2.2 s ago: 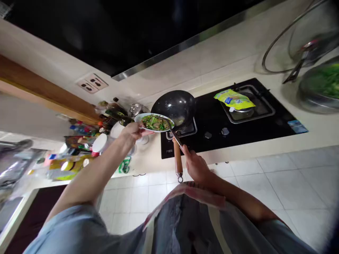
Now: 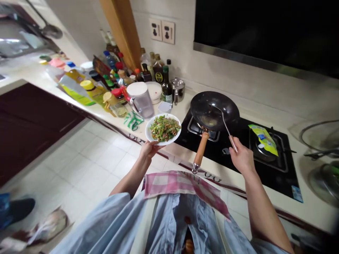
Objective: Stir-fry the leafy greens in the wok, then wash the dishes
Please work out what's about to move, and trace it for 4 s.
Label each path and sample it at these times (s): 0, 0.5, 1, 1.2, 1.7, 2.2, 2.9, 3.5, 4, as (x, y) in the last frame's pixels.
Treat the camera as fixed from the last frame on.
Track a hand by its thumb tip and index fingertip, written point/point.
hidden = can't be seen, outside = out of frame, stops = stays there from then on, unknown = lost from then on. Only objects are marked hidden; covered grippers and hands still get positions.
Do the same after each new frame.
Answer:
metal spatula with wooden handle: (227, 128) (223, 130) (219, 122) (219, 124) (212, 121) stops
small lidded plastic salt box: (165, 108) (165, 108) (165, 108) (165, 108) (165, 108) (158, 101) stops
right hand: (231, 147)/(231, 137) (240, 152)/(233, 140) (223, 138)/(226, 131) (223, 139)/(225, 132) (206, 131)/(205, 127) (170, 105)/(171, 102) (167, 106)/(166, 108) (165, 102)/(165, 105) (172, 106)/(171, 108)

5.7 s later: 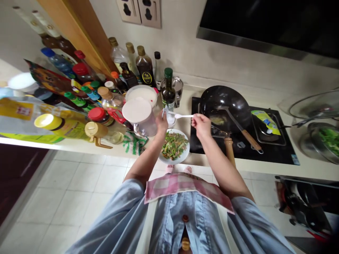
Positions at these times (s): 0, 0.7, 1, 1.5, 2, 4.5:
small white plastic spoon: (185, 116) (179, 118) (205, 108) (232, 107) (175, 121) hidden
steel mesh strainer bowl: (324, 142) (324, 142) (324, 142) (324, 142) (324, 142) (241, 111)
chopped leafy greens: (330, 139) (330, 139) (330, 139) (330, 139) (330, 139) (265, 120)
left hand: (164, 112)/(166, 110) (164, 112)/(167, 110) (164, 113)/(166, 110) (165, 112)/(166, 110) (169, 114)/(166, 108) (254, 148)/(236, 125)
right hand: (193, 114)/(194, 117) (184, 117)/(187, 118) (216, 113)/(220, 114) (239, 109)/(241, 113) (174, 121)/(177, 120) (282, 128)/(276, 125)

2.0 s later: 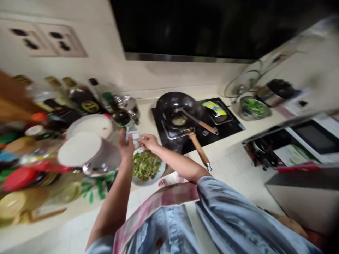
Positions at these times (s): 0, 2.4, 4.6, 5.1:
metal spatula with wooden handle: (197, 121) (197, 121) hidden (243, 115)
steel mesh strainer bowl: (254, 107) (211, 112) (186, 96) (196, 88)
chopped leafy greens: (255, 107) (215, 114) (193, 96) (206, 113)
left hand: (131, 135)/(126, 129) (203, 136)/(186, 123) (181, 108)/(166, 93) (184, 105)/(181, 83)
right hand: (139, 139)/(142, 137) (219, 112)/(215, 111) unknown

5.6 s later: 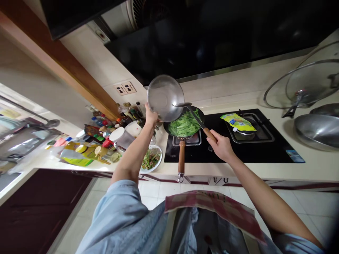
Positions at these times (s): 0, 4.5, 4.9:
right hand: (208, 137)/(207, 132) outside/(20, 232) outside/(69, 237)

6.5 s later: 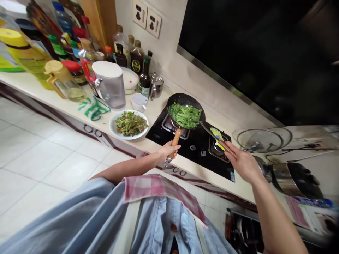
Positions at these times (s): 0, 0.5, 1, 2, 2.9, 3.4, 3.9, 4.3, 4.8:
metal spatula with wooden handle: (213, 134) (204, 124) (209, 112) (199, 128) (193, 103) (182, 93) (205, 120) (200, 130) (218, 113)
right hand: (225, 151)/(225, 141) (218, 136)/(217, 133) (216, 113)/(218, 116) (211, 138)/(208, 132) (206, 104)/(203, 103) (192, 92)/(191, 91) (220, 130)/(219, 128) (210, 142)/(210, 136) (233, 121)/(232, 118)

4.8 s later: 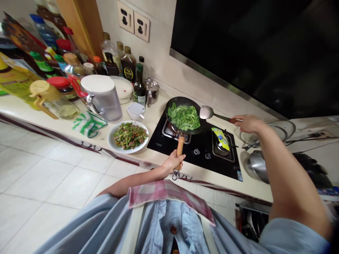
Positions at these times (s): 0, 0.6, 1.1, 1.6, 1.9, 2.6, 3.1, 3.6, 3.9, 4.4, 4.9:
metal spatula with wooden handle: (220, 116) (204, 117) (202, 115) (200, 114) (199, 113) (196, 119) (198, 116) (204, 113) (207, 111) (209, 119) (197, 116)
right hand: (236, 123)/(234, 120) (218, 121)/(217, 121) unknown

